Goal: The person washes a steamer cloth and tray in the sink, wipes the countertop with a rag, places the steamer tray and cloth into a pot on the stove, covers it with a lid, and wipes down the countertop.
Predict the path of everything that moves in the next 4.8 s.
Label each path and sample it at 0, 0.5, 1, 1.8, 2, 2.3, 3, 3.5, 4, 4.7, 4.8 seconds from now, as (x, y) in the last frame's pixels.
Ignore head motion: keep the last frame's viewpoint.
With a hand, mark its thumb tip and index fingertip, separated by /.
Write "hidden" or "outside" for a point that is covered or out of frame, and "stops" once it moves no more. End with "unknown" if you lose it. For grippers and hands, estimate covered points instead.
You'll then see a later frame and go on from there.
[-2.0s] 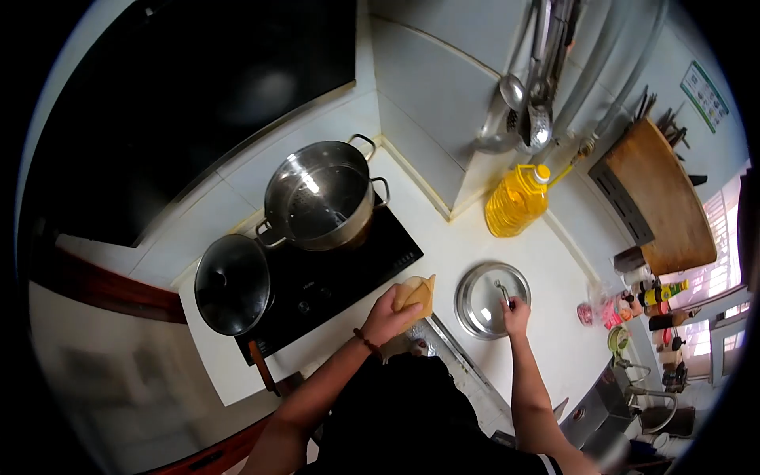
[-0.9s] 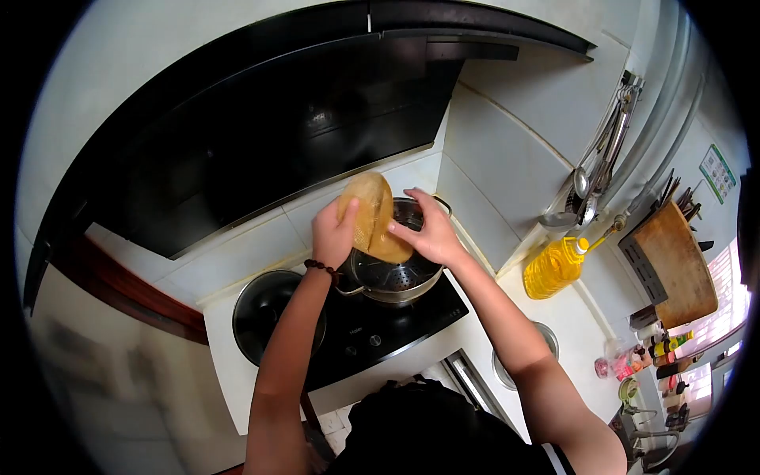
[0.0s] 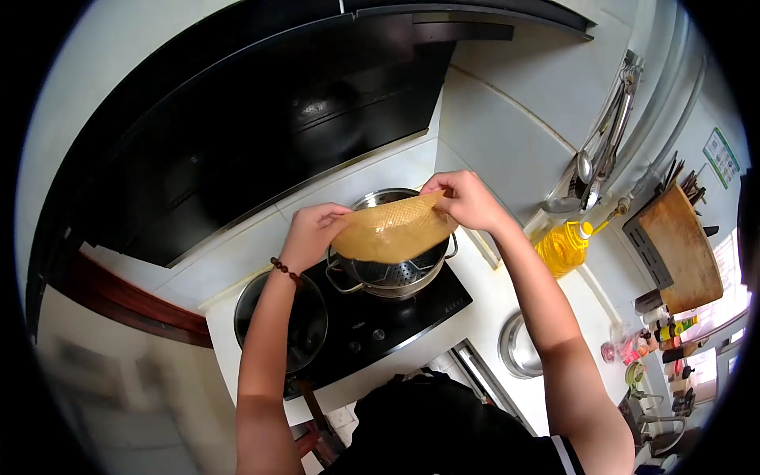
yellow steamer cloth: (393, 230) (391, 253) (391, 238) (391, 238) (391, 238) (391, 238) (391, 238) (391, 238) (391, 238) hidden hidden
steel and glass pot lid: (525, 344) (525, 344) (545, 335) (544, 321) (515, 286) (426, 231) (386, 228) (388, 231) (383, 221) stops
left hand: (345, 221)/(350, 215) (370, 236)/(375, 230) (491, 306)/(490, 304) (517, 326)/(515, 319) (488, 292)/(487, 278) (377, 242)/(378, 233) (346, 240)/(344, 237) (355, 241)/(352, 237) (468, 386)/(465, 383) (542, 462)/(544, 455) (548, 464)/(552, 457)
right hand: (437, 201)/(428, 197) (409, 226)/(408, 214) (555, 309)/(552, 310) (550, 313)/(552, 317) (536, 266)/(540, 274) (429, 194)/(439, 201) (372, 201)/(382, 205) (383, 209)/(394, 196) (488, 406)/(490, 403) outside outside

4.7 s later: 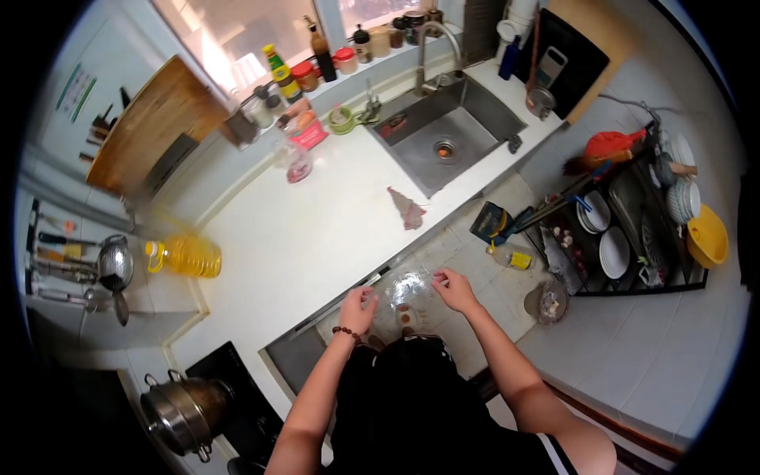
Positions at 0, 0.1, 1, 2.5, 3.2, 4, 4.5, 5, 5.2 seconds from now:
grayish-pink rag: (407, 209) (407, 209) (399, 212) (465, 180) (389, 190) (456, 156) (440, 179) (461, 151) (468, 145)
steel wool scourer: (514, 144) (514, 144) (514, 144) (514, 144) (514, 144) (513, 141) (508, 125) (494, 80) (492, 82)
left hand: (376, 297)/(370, 291) (386, 284)/(380, 276) (398, 211)/(397, 201) (466, 178)/(465, 171) (396, 195)/(396, 178) (455, 144)/(449, 147) (440, 166)/(436, 174) (462, 140)/(459, 144) (469, 135)/(466, 138)
right hand: (433, 284)/(436, 275) (444, 284)/(447, 275) (491, 235)/(494, 233) (505, 176)/(506, 175) (483, 169)/(483, 168) (512, 138)/(516, 131) (507, 118)/(506, 112) (496, 74)/(497, 70) (493, 78)/(494, 75)

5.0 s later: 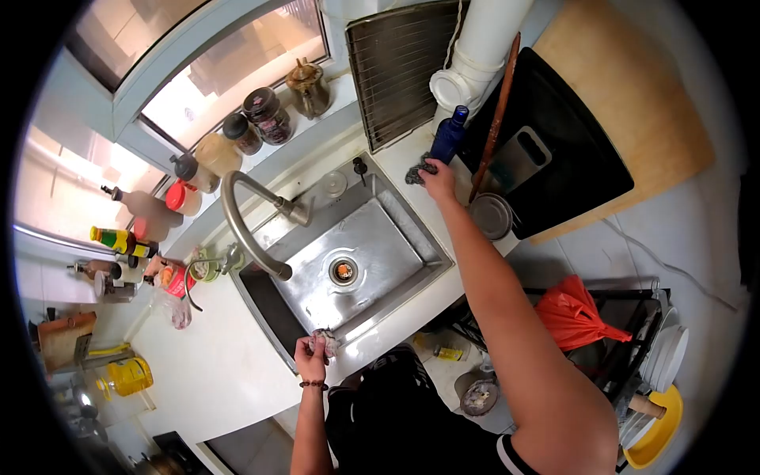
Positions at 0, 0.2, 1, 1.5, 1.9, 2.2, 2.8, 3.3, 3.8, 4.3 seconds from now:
grayish-pink rag: (324, 343) (335, 334) (440, 182) (397, 201) (438, 220) (409, 267) (429, 296) (290, 350) (293, 329) (316, 266)
steel wool scourer: (418, 172) (414, 177) (399, 154) stops
left hand: (321, 337)/(318, 342) (331, 330)/(328, 333) (370, 282)/(368, 275) (360, 309)/(360, 306) (347, 317)/(349, 316) (348, 327)/(350, 328) (315, 355)/(318, 353) (280, 369)/(281, 364) (301, 342)/(298, 335) (305, 309)/(301, 307)
right hand: (419, 169)/(424, 160) (413, 177)/(417, 168) (438, 190)/(432, 183) (405, 214)/(399, 208) (445, 244)/(437, 225) (420, 283)/(410, 273) (417, 318)/(415, 309) (289, 352)/(287, 344) (285, 333)/(281, 328) (301, 250)/(312, 268)

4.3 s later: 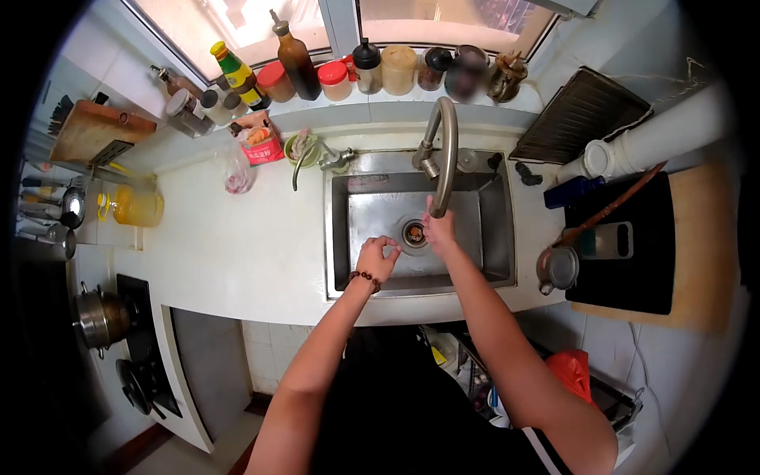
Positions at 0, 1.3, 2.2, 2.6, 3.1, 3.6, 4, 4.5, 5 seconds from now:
grayish-pink rag: (432, 218) (424, 219) (383, 267) (341, 292) (275, 348) (234, 387) (219, 395) (181, 339) (203, 284)
left hand: (398, 249)/(393, 245) (401, 247)/(391, 242) (354, 268)/(351, 256) (338, 301)/(339, 298) (293, 361)/(281, 330) (236, 391)/(240, 389) (211, 397)/(212, 394) (181, 357)/(172, 347) (219, 307)/(208, 293)
right hand: (428, 198)/(427, 218) (416, 202)/(418, 218) (407, 259)/(403, 247) (354, 277)/(350, 279) (261, 349)/(259, 348) (228, 383)/(225, 371) (221, 389)/(220, 381) (194, 323)/(189, 321) (215, 299)/(204, 283)

